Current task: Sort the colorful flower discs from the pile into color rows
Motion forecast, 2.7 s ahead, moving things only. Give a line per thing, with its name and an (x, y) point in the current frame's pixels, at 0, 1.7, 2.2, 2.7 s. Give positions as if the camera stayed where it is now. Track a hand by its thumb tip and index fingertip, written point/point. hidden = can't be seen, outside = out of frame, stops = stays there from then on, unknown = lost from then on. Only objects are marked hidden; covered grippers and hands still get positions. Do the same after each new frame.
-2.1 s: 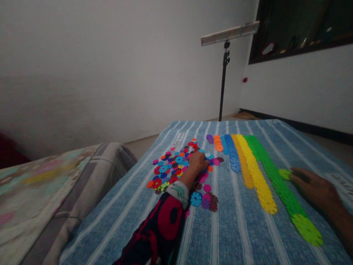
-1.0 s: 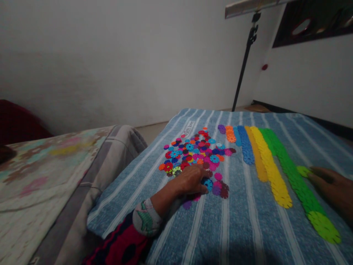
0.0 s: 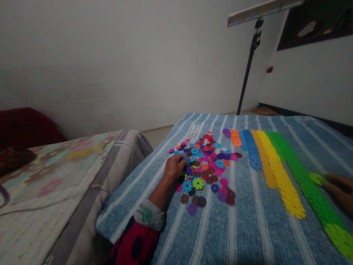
blue flower disc: hidden (196, 180) (200, 177) (235, 166)
left hand: (185, 162)/(186, 163) (193, 185)/(197, 183) (197, 181)/(192, 179) (230, 165)/(229, 165)
right hand: (321, 180)/(324, 181) (322, 181)/(325, 181) (322, 181)/(322, 179) (318, 178)/(315, 174)

